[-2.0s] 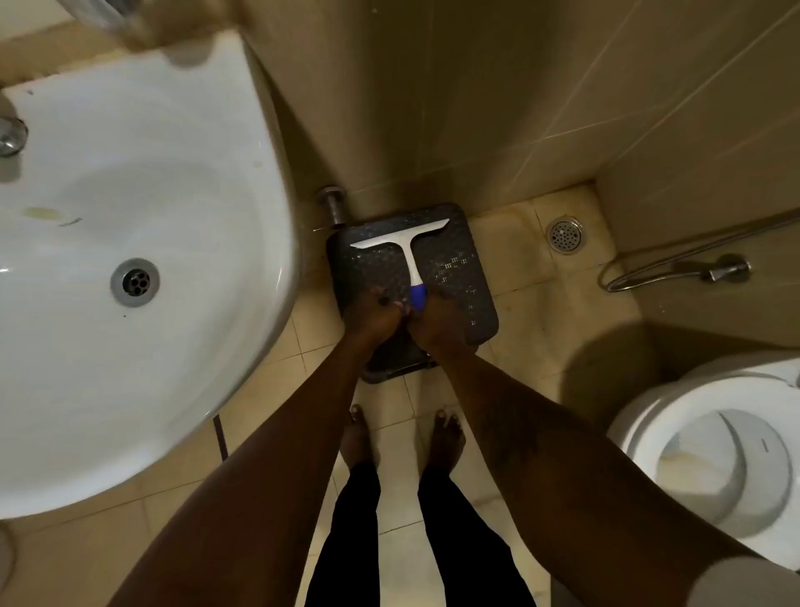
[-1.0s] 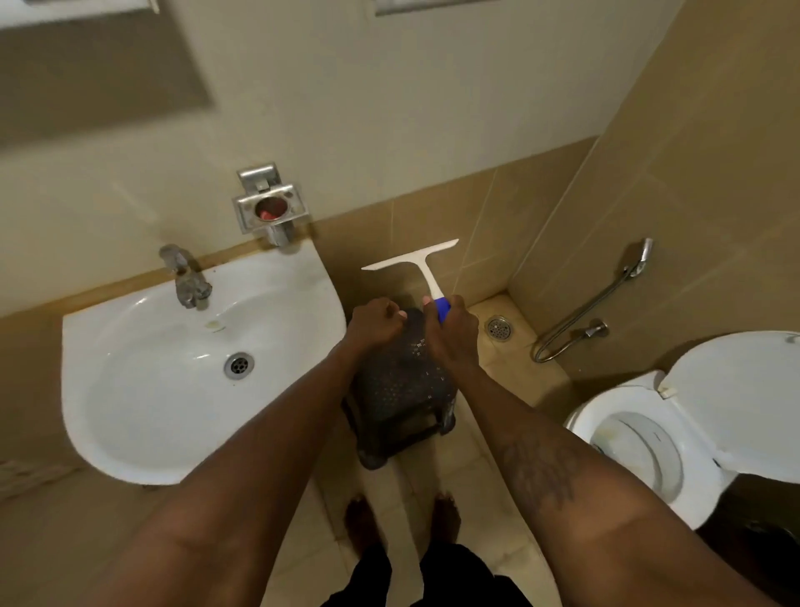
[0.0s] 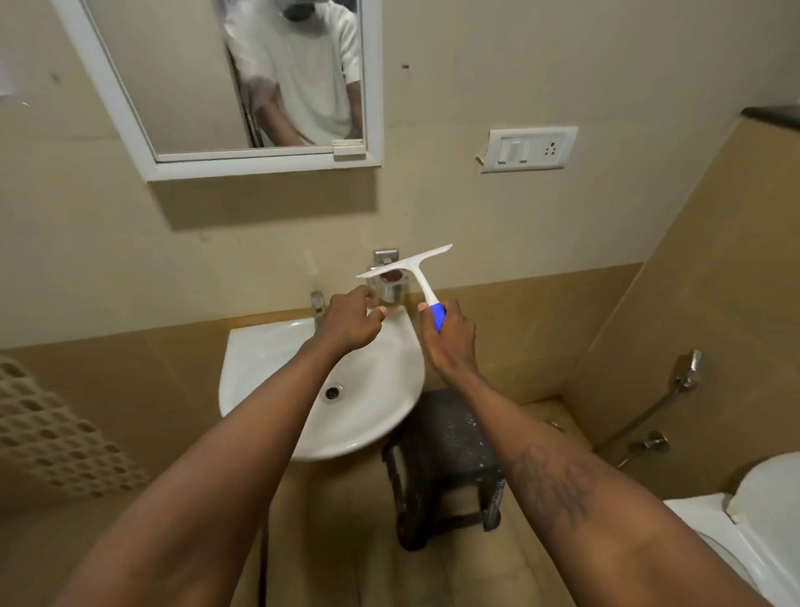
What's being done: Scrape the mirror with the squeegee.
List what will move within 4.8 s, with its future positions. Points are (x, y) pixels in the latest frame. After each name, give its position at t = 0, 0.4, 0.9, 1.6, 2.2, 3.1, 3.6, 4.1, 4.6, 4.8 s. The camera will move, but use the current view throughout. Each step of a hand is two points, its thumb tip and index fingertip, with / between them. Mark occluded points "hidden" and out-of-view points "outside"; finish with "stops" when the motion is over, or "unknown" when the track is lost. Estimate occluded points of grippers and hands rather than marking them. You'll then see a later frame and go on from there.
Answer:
white squeegee with blue handle: (421, 278) (328, 212) (247, 23) outside outside outside outside outside outside outside
left hand: (382, 307)/(371, 294) (281, 246)/(271, 227) (169, 91)/(154, 53) outside outside outside outside outside outside outside
right hand: (427, 304)/(437, 321) (336, 246)/(347, 268) (255, 68)/(268, 82) outside outside outside outside outside outside outside

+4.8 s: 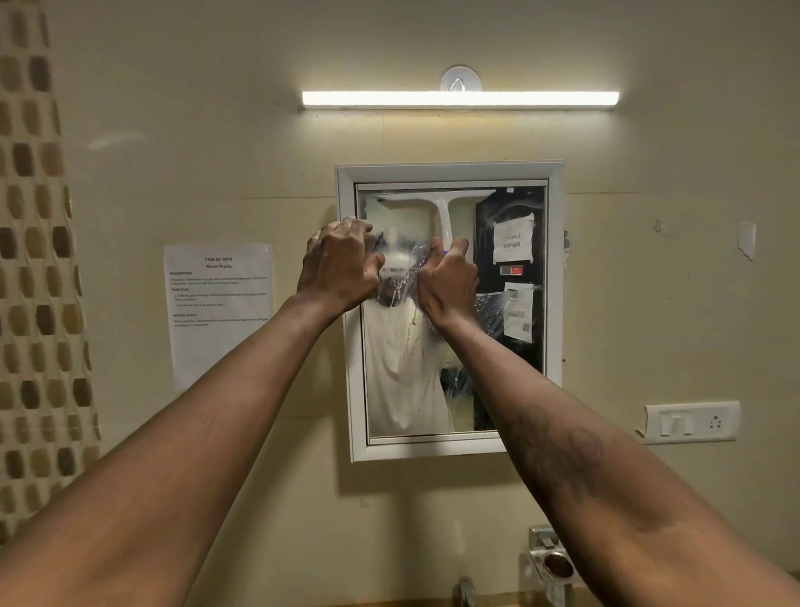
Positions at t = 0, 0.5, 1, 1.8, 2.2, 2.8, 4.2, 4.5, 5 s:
white squeegee with blue handle: (445, 218) (439, 213) (425, 275) (431, 270) (427, 220) (422, 215) (439, 208) (437, 211) (438, 217)
left hand: (380, 259)/(366, 231) (371, 258)/(358, 229) (377, 287)/(365, 264) (365, 293)/(354, 266) (365, 277)/(352, 247) (362, 273)/(350, 245) (372, 262)/(366, 235) (370, 270)/(365, 246) (370, 267)/(364, 244)
right hand: (439, 240)/(445, 249) (430, 241)/(439, 248) (415, 304)/(426, 311) (421, 299)/(426, 313) (419, 242)/(427, 255) (419, 241)/(430, 248) (437, 232)/(448, 239) (430, 238)/(440, 246) (433, 245)/(443, 250)

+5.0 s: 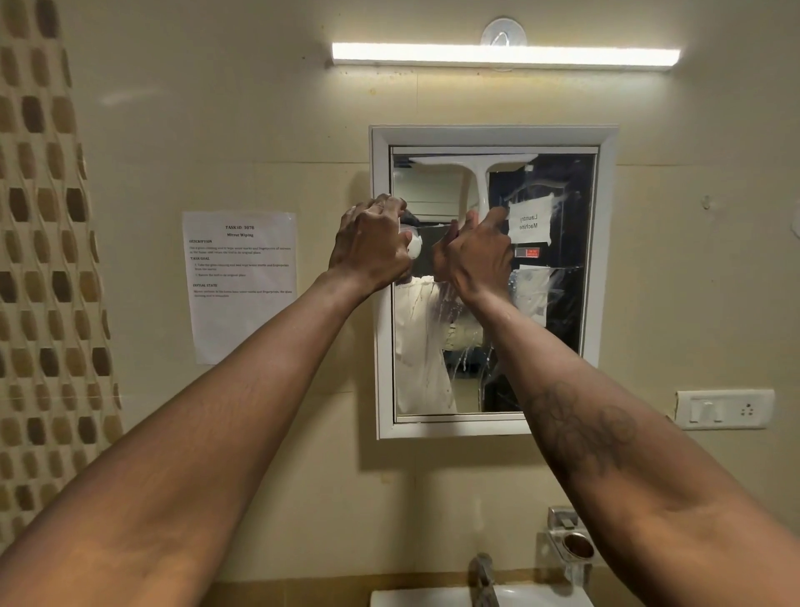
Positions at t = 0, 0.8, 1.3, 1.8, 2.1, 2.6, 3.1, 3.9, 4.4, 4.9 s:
white squeegee with blue handle: (481, 184) (486, 233) (513, 183) (520, 260) (542, 240) (555, 190) (548, 185) (543, 299) (527, 258) (460, 250)
left hand: (407, 237)/(401, 212) (411, 256)/(407, 229) (428, 234)/(422, 206) (457, 253)/(455, 228) (472, 242)/(471, 214) (493, 230)/(490, 200) (486, 234)/(480, 206) (481, 267)/(480, 240) (455, 272)/(454, 245) (381, 280)/(383, 256)
right hand: (475, 214)/(484, 221) (476, 268)/(485, 277) (508, 217)/(514, 223) (500, 295)/(523, 290) (535, 267)/(544, 272) (552, 214)/(558, 223) (538, 217)/(548, 221) (537, 332)/(544, 340) (519, 293)/(528, 304) (450, 288)/(461, 293)

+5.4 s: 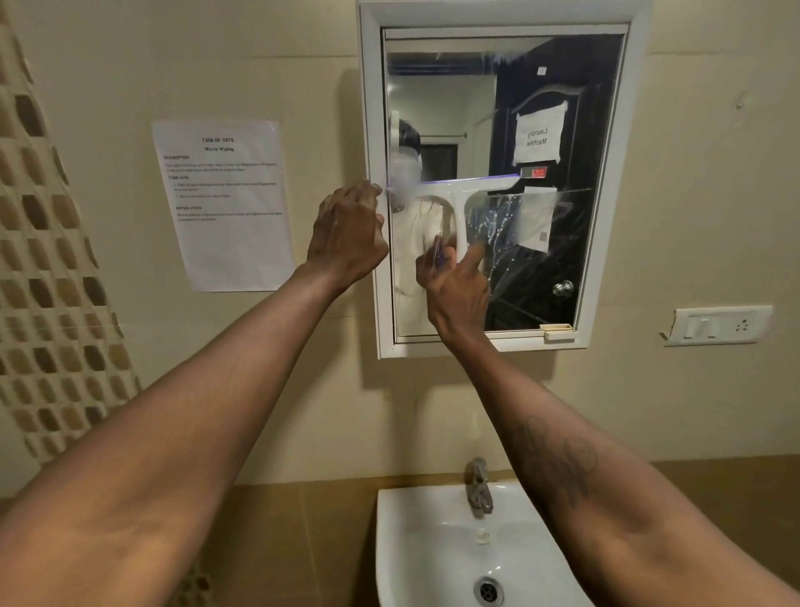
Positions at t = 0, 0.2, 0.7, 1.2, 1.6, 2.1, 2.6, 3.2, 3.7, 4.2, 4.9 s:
white squeegee with blue handle: (459, 210) (459, 237) (457, 302) (456, 346) (462, 354) (458, 297) (457, 326) (466, 347) (516, 242) (539, 207) (535, 275)
left hand: (372, 221)/(374, 195) (375, 240)/(380, 217) (384, 290)/(392, 268) (381, 322)/(387, 297) (378, 330)/(386, 303) (376, 311)/(386, 285) (375, 315)/(387, 287) (390, 321)/(405, 299) (437, 286)/(442, 256) (460, 277)/(460, 245) (449, 306)/(455, 275)
right hand: (449, 248)/(463, 254) (450, 278)/(463, 282) (453, 343)/(462, 347) (457, 384)/(467, 395) (459, 386)/(466, 401) (452, 331)/(461, 342) (454, 361)/(462, 372) (463, 383)/(471, 397) (513, 275)/(521, 288) (530, 245)/(538, 252) (526, 315)/(536, 321)

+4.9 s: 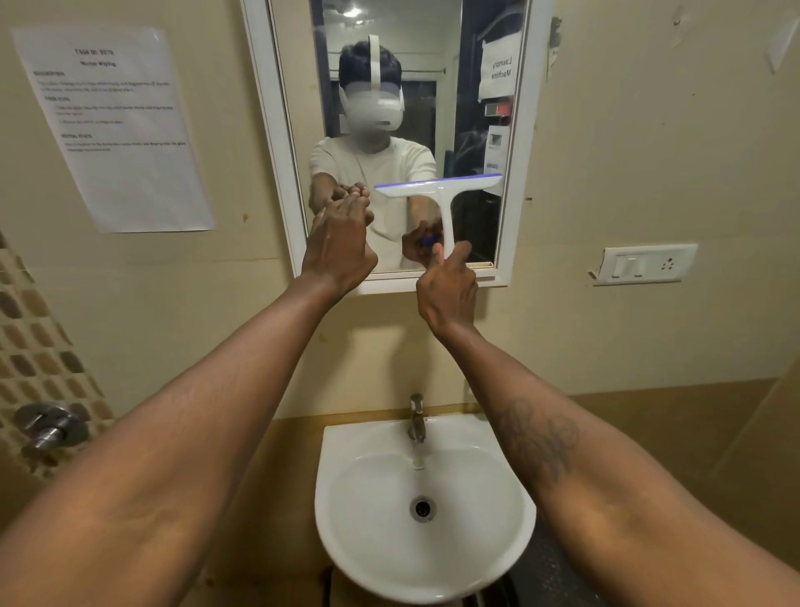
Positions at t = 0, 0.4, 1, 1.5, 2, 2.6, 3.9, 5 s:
white squeegee with blue handle: (446, 209) (442, 254) (443, 291) (451, 287) (453, 191) (456, 152) (451, 259) (395, 221)
left hand: (354, 241)/(363, 209) (352, 266)/(368, 241) (366, 281)/(377, 249) (368, 282)/(381, 246) (365, 228)/(381, 173) (365, 195)/(379, 141) (354, 255)/(371, 214) (329, 252)/(337, 201)
right hand: (436, 251)/(448, 257) (437, 293)/(447, 301) (440, 325)/(448, 337) (452, 318)/(459, 333) (451, 229)/(463, 240) (450, 187)/(462, 190) (447, 293)/(452, 304) (400, 249)/(410, 267)

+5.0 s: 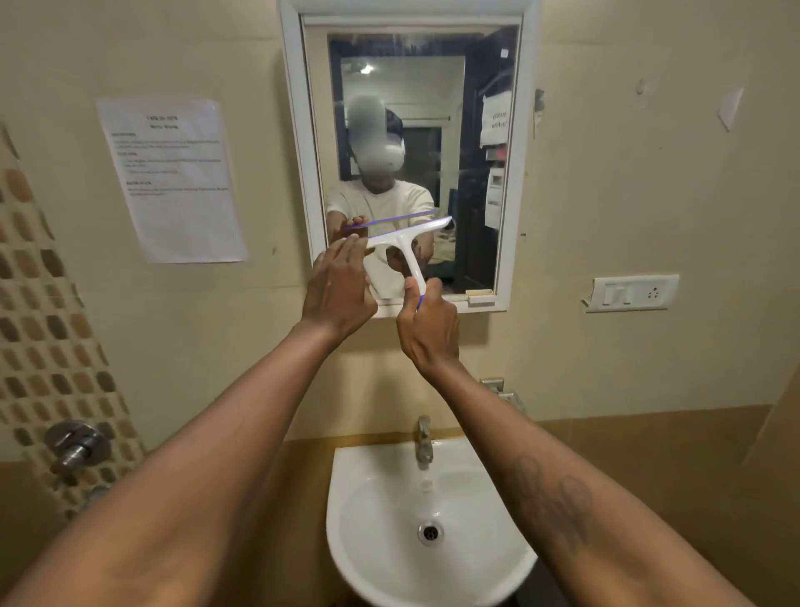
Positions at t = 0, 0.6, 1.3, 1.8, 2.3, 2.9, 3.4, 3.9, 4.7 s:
white squeegee with blue handle: (409, 254) (386, 72) (383, 58) (382, 58) (382, 100) (382, 64) (383, 63) (376, 94) (377, 119)
left hand: (354, 279)/(360, 237) (291, 141)/(283, 81) (288, 119)/(280, 60) (295, 124)/(288, 68) (288, 141)/(287, 90) (273, 146)/(274, 95) (284, 147)/(284, 98) (280, 159)/(282, 111) (284, 176)/(290, 130)
right hand: (413, 277)/(421, 292) (378, 100)/(387, 117) (383, 81)/(393, 96) (376, 90)/(391, 101) (371, 124)/(380, 139) (377, 92)/(388, 108) (379, 85)/(389, 101) (370, 124)/(381, 138) (368, 147)/(381, 162)

